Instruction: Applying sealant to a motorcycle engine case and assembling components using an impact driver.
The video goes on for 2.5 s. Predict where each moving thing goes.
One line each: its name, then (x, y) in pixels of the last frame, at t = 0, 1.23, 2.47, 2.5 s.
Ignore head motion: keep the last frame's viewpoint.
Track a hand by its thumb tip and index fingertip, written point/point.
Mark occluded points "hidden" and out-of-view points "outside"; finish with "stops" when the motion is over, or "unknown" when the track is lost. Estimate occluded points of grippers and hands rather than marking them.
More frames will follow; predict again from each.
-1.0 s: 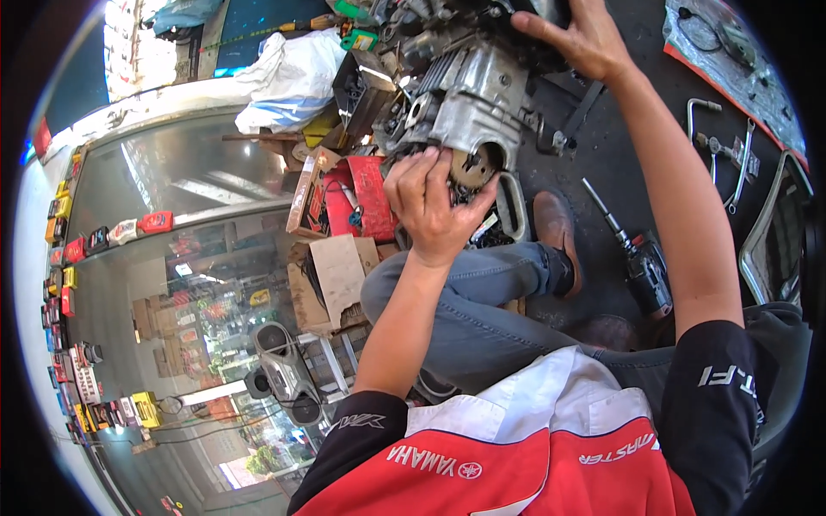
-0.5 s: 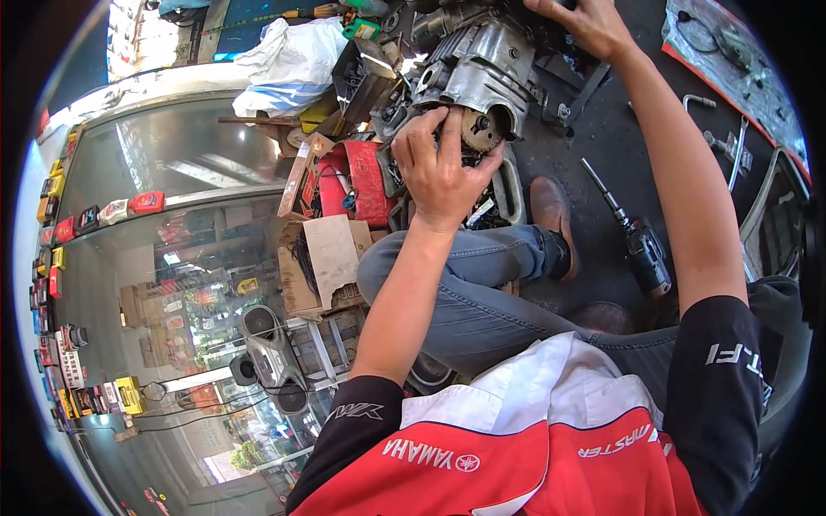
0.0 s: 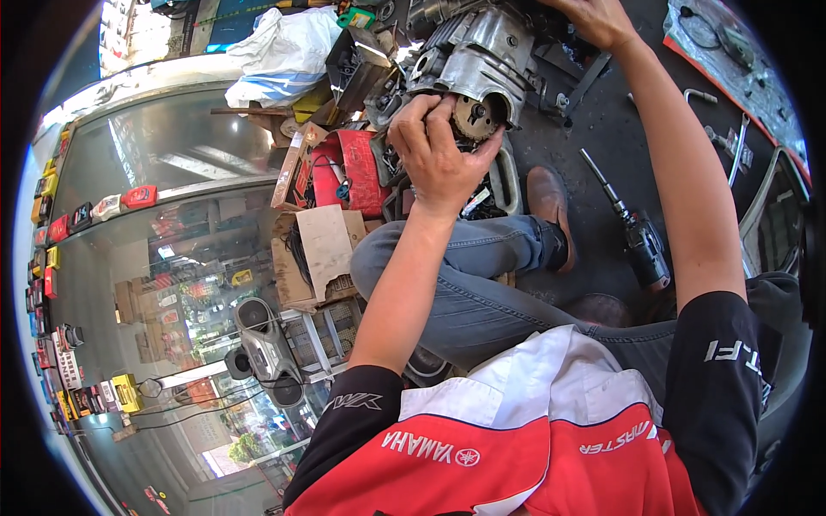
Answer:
silver motorcycle engine: (475, 54) (481, 53) (504, 37) (506, 37)
left hand: (492, 128)/(451, 103) (491, 126)/(452, 95) (367, 28)/(372, 32) (371, 20)/(371, 24)

